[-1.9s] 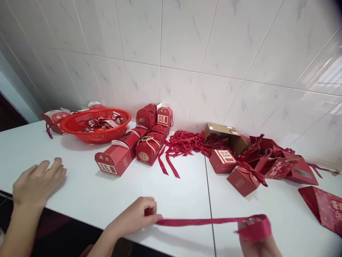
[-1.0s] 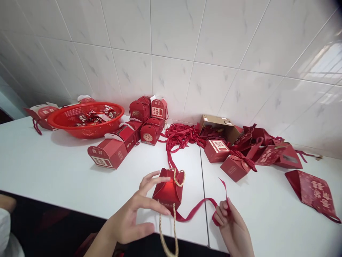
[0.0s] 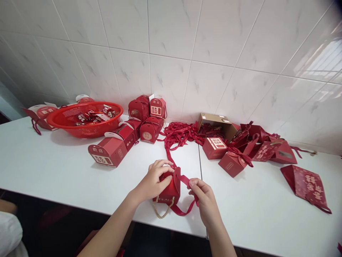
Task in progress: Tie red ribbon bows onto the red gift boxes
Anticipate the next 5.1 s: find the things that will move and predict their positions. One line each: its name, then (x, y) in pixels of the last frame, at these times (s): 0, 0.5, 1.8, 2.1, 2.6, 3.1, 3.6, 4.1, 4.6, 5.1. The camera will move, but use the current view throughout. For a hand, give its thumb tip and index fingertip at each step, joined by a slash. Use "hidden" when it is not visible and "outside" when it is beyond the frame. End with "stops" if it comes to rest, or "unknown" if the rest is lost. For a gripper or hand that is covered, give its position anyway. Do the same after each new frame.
red satin ribbon: (188, 208) (188, 208) (169, 178) (166, 176) (172, 173) (178, 176) (172, 174) (181, 178) (180, 180) (186, 166)
left hand: (170, 176)/(175, 175) (172, 174)/(173, 178) (155, 175)/(153, 174) (156, 177)/(155, 168) (134, 174)/(127, 168) (155, 167)/(159, 161) (141, 169)/(143, 166) (162, 147)/(160, 144) (171, 138)/(176, 138) (191, 156)/(174, 121)
right hand: (190, 180)/(190, 190) (184, 178)/(184, 182) (170, 177)/(166, 179) (166, 173)/(162, 175) (189, 191)/(189, 204) (202, 180)/(196, 179) (211, 175)/(209, 172) (219, 152)/(215, 149) (209, 143)/(205, 143) (191, 152)/(183, 148)

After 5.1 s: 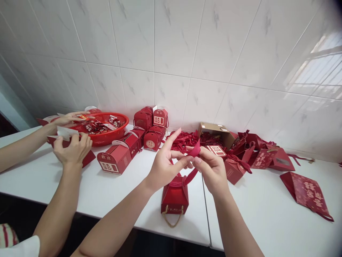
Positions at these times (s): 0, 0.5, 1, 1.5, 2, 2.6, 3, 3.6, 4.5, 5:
red gift box with gold rope handles: (175, 197) (175, 197) (175, 197) (170, 192) (175, 205) (179, 207) (180, 208) (179, 208) (177, 207) (177, 206)
red satin ribbon: (190, 168) (181, 162) (175, 186) (170, 184) (175, 200) (181, 193) (183, 193) (181, 195) (178, 192) (179, 192)
left hand: (194, 159)/(179, 130) (174, 150)/(180, 145) (132, 184)/(134, 181) (161, 184)/(158, 187) (158, 208)/(159, 213) (175, 194)/(183, 188) (175, 196)/(186, 194) (175, 193)/(179, 199) (173, 189)/(176, 192) (177, 194)/(180, 193)
right hand: (194, 155)/(187, 152) (194, 163)/(181, 162) (226, 187)/(224, 190) (182, 184)/(180, 175) (194, 196)/(198, 202) (178, 194)/(178, 199) (184, 200)/(186, 202) (185, 200)/(184, 202) (186, 194)/(179, 192) (185, 194)/(180, 193)

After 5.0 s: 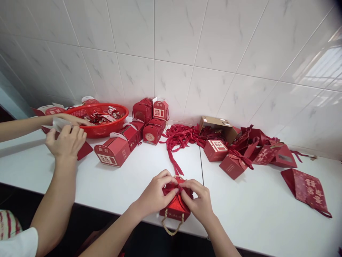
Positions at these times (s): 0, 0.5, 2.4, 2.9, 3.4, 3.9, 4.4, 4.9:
red gift box with gold rope handles: (175, 202) (175, 198) (213, 165) stops
red gift box with rounded flaps: (113, 151) (113, 151) (114, 150) (141, 176) (163, 188) (168, 191) stops
red satin ribbon: (178, 187) (179, 187) (220, 160) stops
red satin ribbon: hidden hidden (176, 171) (174, 167) (198, 237) (203, 218) (201, 221) (190, 209)
left hand: (176, 189)/(179, 188) (167, 186)/(168, 190) (52, 119)/(85, 129) (144, 183)/(134, 168) (161, 199)/(161, 175) (171, 183)/(178, 183) (170, 181)/(173, 185) (152, 179)/(149, 178)
right hand: (184, 189)/(179, 188) (192, 188)/(187, 186) (196, 190)/(213, 178) (177, 178)/(177, 184) outside (193, 181)/(193, 183) (181, 182)/(180, 174) unknown

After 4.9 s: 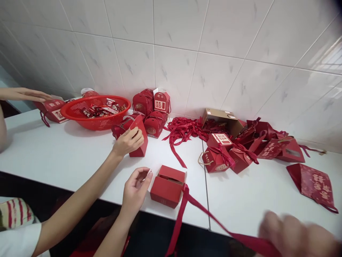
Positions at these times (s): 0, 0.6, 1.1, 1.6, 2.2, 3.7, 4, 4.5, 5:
red gift box with rounded flaps: (168, 186) (175, 192) (175, 191) (180, 191) stops
red satin ribbon: (191, 203) (180, 190) (178, 187) (177, 191) (182, 181) (190, 168) (183, 175) (186, 166) (182, 182)
left hand: (152, 173)/(150, 172) (162, 177)/(162, 172) (162, 178)/(162, 172) (154, 177)/(149, 183) (158, 170)/(163, 168) (189, 172)/(184, 143) (180, 154)/(186, 172) (174, 164)/(183, 170) (135, 186)/(142, 184)

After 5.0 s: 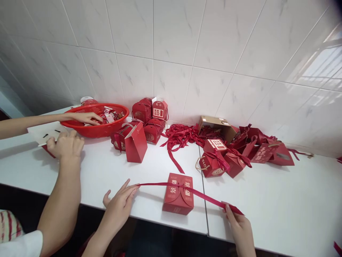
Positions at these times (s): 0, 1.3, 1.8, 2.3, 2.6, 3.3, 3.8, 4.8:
red gift box with rounded flaps: (179, 193) (182, 215) (180, 208) (181, 208) (179, 208) (180, 203) stops
red satin ribbon: (181, 187) (181, 198) (182, 198) (183, 195) (186, 200) (184, 194) stops
left hand: (135, 192)/(141, 190) (176, 197)/(178, 210) (172, 198)/(182, 202) (174, 200)/(187, 194) (175, 201)/(188, 203) (175, 191)/(174, 200) (170, 184)/(165, 196) (173, 197)/(172, 198)
right hand: (226, 202)/(225, 206) (189, 195)/(187, 204) (181, 200)/(181, 206) (180, 199)/(178, 205) (186, 205)/(186, 206) (195, 195)/(196, 198) (201, 201)/(202, 190) (188, 197)/(185, 190)

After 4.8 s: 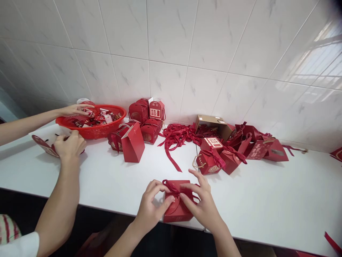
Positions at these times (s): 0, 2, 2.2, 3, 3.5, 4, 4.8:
red gift box with rounded flaps: (178, 201) (232, 145) stops
red satin ribbon: (177, 191) (237, 135) stops
red satin ribbon: hidden hidden (197, 134) (190, 139) (184, 143) (168, 171) (170, 188)
left hand: (170, 194)/(169, 196) (99, 151)/(102, 157) (75, 136)/(73, 146) (50, 120)/(69, 133) (124, 154)/(127, 148) (162, 166)/(163, 164) (171, 178)/(171, 204)

